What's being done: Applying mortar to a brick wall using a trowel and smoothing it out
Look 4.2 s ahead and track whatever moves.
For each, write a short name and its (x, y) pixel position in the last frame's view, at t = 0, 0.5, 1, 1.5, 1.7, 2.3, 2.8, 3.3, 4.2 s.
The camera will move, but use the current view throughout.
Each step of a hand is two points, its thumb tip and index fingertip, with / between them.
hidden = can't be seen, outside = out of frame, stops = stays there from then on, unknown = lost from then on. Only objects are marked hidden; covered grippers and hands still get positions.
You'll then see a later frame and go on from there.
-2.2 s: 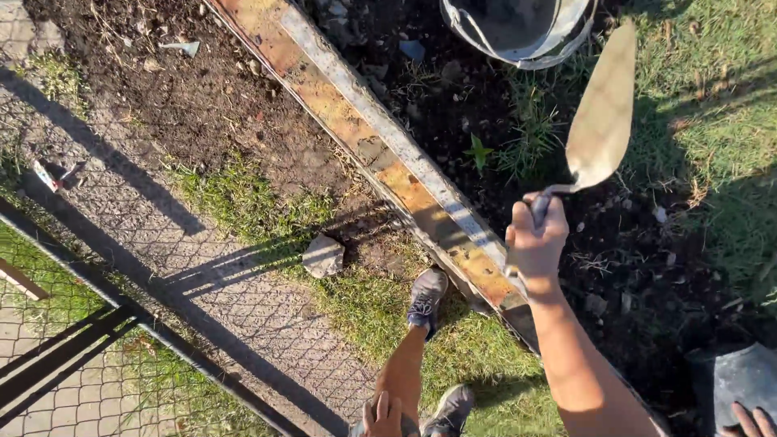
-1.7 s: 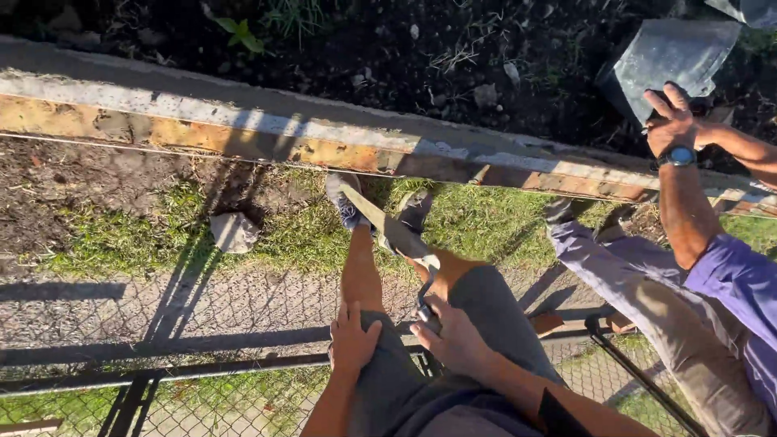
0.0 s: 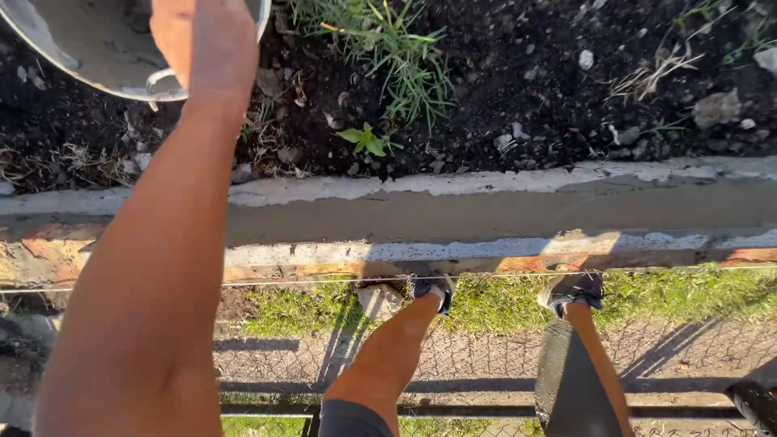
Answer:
steel trowel with wooden handle: hidden hidden outside outside outside (515, 47) (547, 88) (577, 73) (576, 144)
grey mortar bucket: (115, 36) outside (580, 68) (570, 84) (570, 84) (570, 84) (584, 50) (570, 71) (563, 88)
left hand: outside/(201, 16) outside (441, 117)/(435, 132) outside/(364, 433) outside (437, 98)/(389, 78) (475, 85)/(431, 33) (431, 105)/(413, 51) (447, 357)/(440, 322)

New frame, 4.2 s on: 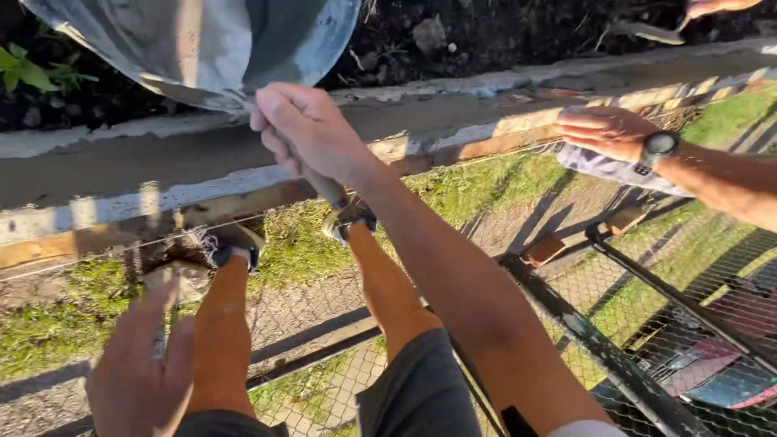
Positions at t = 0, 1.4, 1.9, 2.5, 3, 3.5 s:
steel trowel with wooden handle: (206, 55) (258, 166) (289, 45) (291, 139) (201, 179) (100, 139)
left hand: (183, 320)/(172, 286) (295, 370)/(259, 356) (290, 374)/(258, 364) (256, 393)/(234, 388) (240, 419)/(216, 398) outside
right hand: (262, 99)/(261, 132) (335, 236)/(321, 257) (298, 154)/(301, 141) (331, 256)/(348, 237) (263, 254)/(296, 257) (187, 185)/(191, 202)

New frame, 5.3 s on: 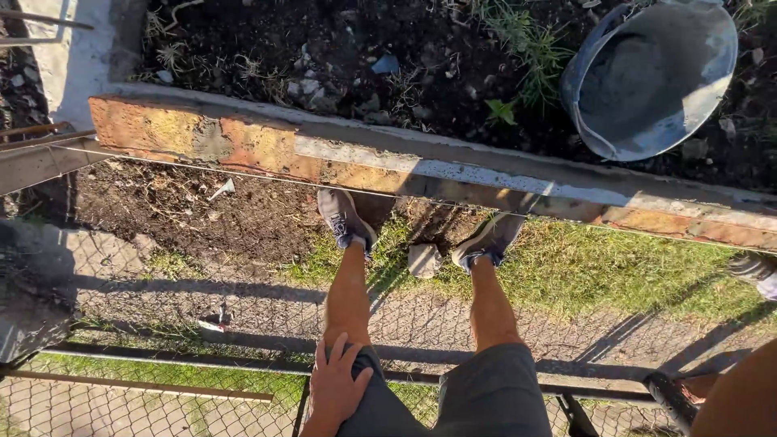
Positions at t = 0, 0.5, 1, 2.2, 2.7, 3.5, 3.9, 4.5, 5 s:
steel trowel with wooden handle: hidden (722, 166) (484, 298) (419, 111) (395, 106) (659, 138) (402, 76) (385, 104) (385, 109)
left hand: (373, 370)/(361, 345) (416, 367)/(400, 345) (415, 357)/(399, 333) (373, 350)/(351, 333) (369, 348)/(348, 332) (372, 338)/(350, 324) (364, 339)/(346, 328) (355, 340)/(338, 326) (354, 339)/(336, 326)

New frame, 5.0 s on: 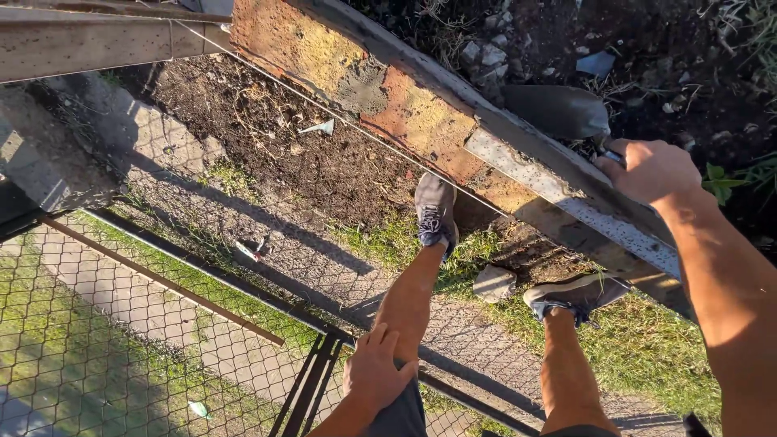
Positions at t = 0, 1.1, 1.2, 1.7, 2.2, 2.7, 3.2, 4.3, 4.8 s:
steel trowel with wooden handle: (568, 115) (554, 65) (560, 75) outside outside outside outside hidden hidden
left hand: (416, 361)/(397, 333) (419, 362)/(398, 332) (419, 362)/(399, 334) (451, 362)/(422, 333) (475, 374)/(444, 345) (476, 369)/(445, 339) (479, 375)/(447, 347) (454, 362)/(429, 338) (434, 352)/(413, 325)
right hand: (596, 159)/(608, 152) (601, 117)/(630, 138) (614, 142)/(609, 164) outside outside outside outside unknown

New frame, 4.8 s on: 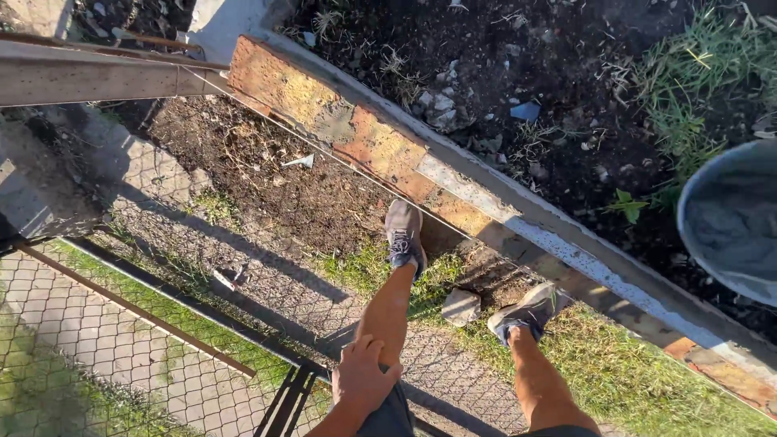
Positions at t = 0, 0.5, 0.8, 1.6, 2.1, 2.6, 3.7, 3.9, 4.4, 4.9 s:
steel trowel with wooden handle: hidden (773, 42) outside outside (675, 275) (543, 128) (458, 41) stops
grey mortar bucket: hidden (671, 34) (504, 9) (465, 26) stops
left hand: (400, 363)/(381, 340) (378, 356)/(366, 333) (376, 356)/(364, 332) (355, 372)/(347, 346) (357, 362)/(365, 348) (366, 362)/(364, 341) (269, 315)/(237, 263) (277, 319)/(245, 268) (283, 323)/(253, 273) (286, 321)/(256, 274)

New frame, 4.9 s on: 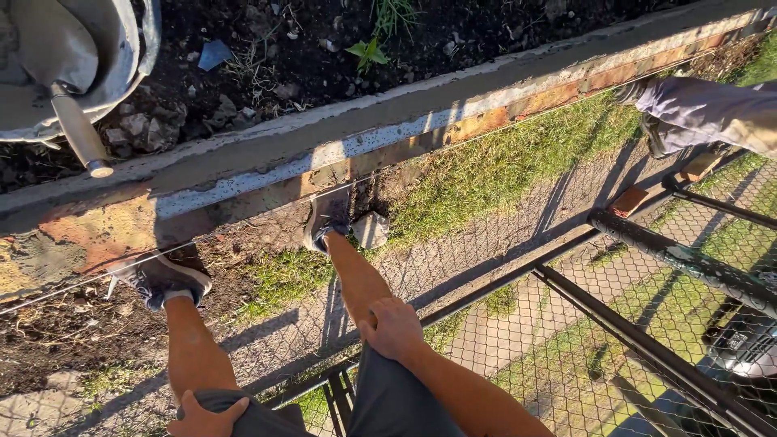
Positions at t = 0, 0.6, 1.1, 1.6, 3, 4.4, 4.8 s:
steel trowel with wooden handle: (60, 63) (60, 63) (60, 63) (60, 63) (60, 63) (60, 63) outside
left hand: (248, 394)/(185, 393) (246, 395)/(183, 393) (237, 394)/(173, 394) (231, 395)/(164, 398) (176, 407)/(144, 399) (151, 402)/(123, 395) (160, 400)/(133, 394)
right hand: (362, 322)/(375, 320) (359, 322)/(371, 319) (357, 320)/(369, 319) (354, 321)/(367, 320) (149, 90)/(204, 91) outside (125, 31)/(162, 41)

